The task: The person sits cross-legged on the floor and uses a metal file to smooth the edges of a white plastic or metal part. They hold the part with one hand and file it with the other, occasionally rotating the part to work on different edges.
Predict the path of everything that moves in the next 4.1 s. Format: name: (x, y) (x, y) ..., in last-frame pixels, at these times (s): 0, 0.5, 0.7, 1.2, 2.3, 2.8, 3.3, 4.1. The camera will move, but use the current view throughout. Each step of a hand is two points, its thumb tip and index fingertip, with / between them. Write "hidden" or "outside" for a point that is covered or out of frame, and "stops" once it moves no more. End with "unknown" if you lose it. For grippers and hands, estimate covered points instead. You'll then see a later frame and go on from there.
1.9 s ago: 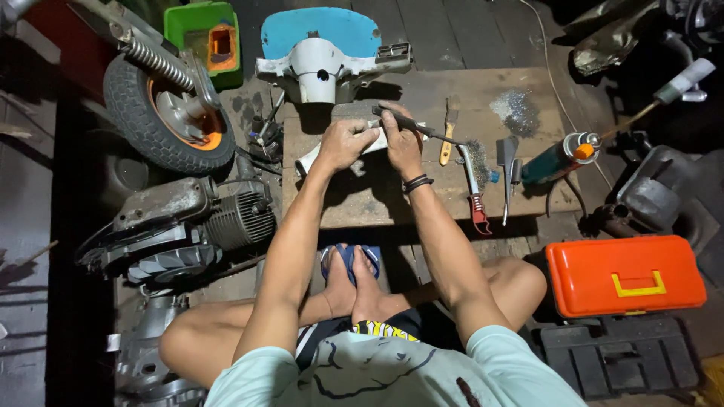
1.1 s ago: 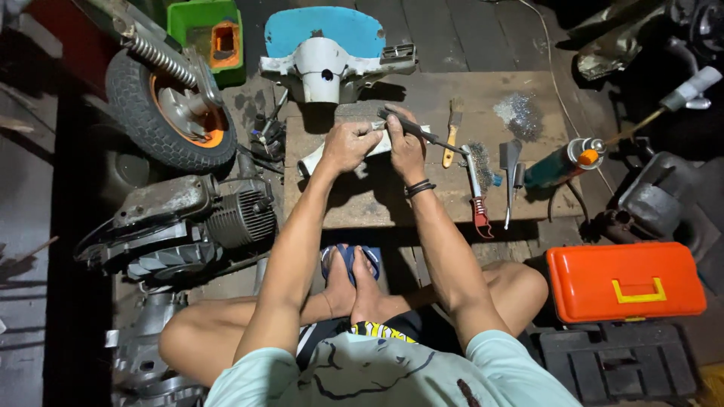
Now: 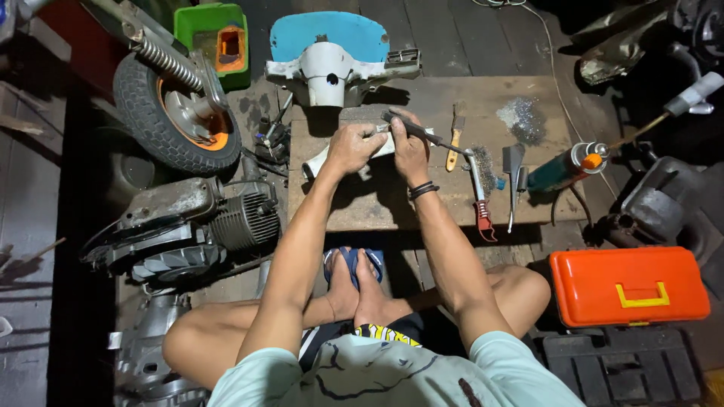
dark metal file: (423, 133) (423, 133) (426, 135) (418, 147) (434, 160) (429, 175) (424, 168) (413, 163)
left hand: (386, 137)/(371, 146) (385, 134)/(372, 143) (385, 135)/(373, 142) (387, 137)/(372, 144) (384, 136)/(372, 143) (379, 133)/(369, 144) (385, 150)/(384, 131) (385, 156)/(383, 135)
right hand: (395, 117)/(393, 111) (395, 116)/(391, 108) (399, 114)/(394, 105) (395, 121)/(394, 108) (409, 132)/(411, 121) (400, 157)/(404, 152) (394, 150)/(400, 147) (384, 145)/(394, 147)

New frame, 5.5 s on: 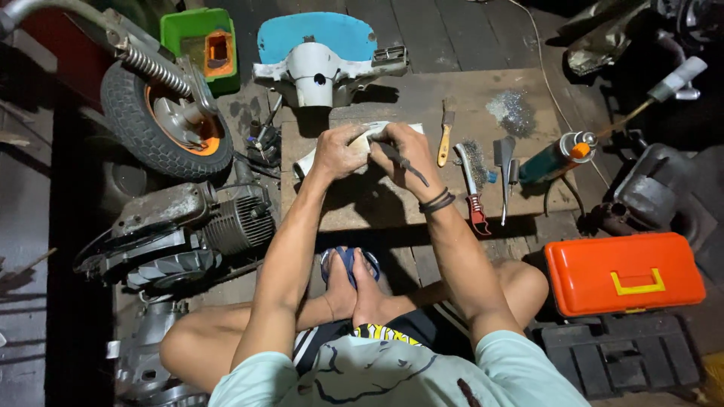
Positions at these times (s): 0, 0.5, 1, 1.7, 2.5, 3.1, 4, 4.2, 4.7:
dark metal file: (402, 161) (394, 165) (393, 163) (385, 166) (386, 161) (387, 161) (388, 165) (388, 157) (391, 167)

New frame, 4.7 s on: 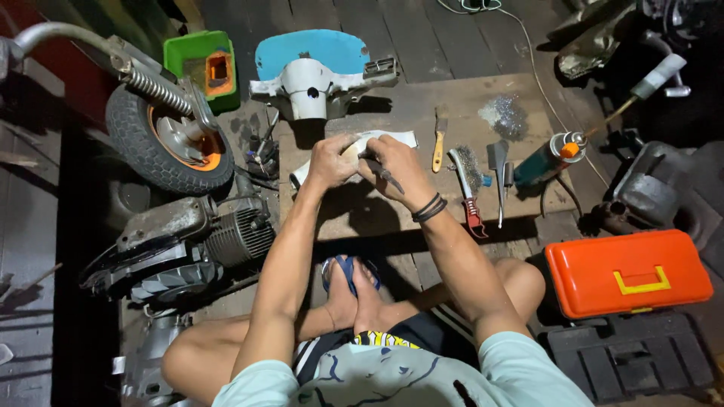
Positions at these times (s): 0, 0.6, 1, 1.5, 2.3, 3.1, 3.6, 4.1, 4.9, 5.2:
right hand: (361, 164)/(371, 160) (360, 169)/(369, 157) (362, 170)/(368, 156) (359, 158)/(365, 140) (361, 155)/(368, 144) (367, 165)/(367, 154) (360, 160)/(363, 147) (362, 165)/(367, 154) (358, 160)/(367, 156) (363, 165)/(373, 161)

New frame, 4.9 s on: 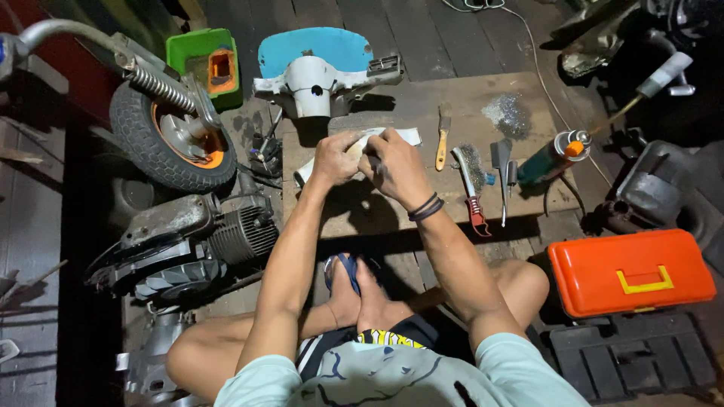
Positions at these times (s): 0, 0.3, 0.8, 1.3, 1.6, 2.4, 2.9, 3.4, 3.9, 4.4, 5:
dark metal file: (379, 168) (395, 171) (404, 162) (406, 162) (399, 167) (389, 162) (399, 165) (389, 157) (392, 169) (386, 161) (383, 172)

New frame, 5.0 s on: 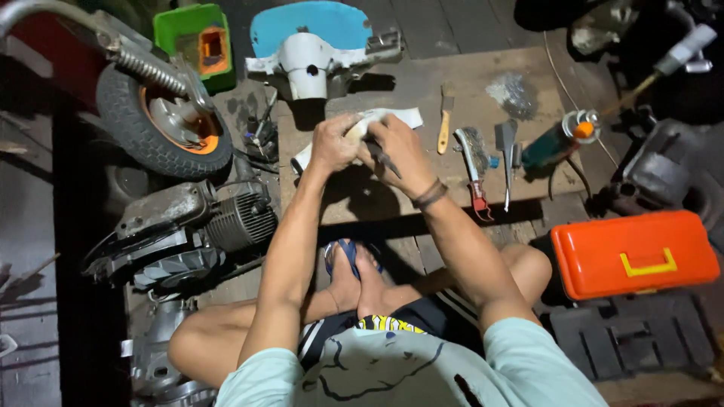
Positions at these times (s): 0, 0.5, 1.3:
right hand: (360, 148)/(371, 144) (358, 134)/(370, 128) (366, 141)/(382, 142)

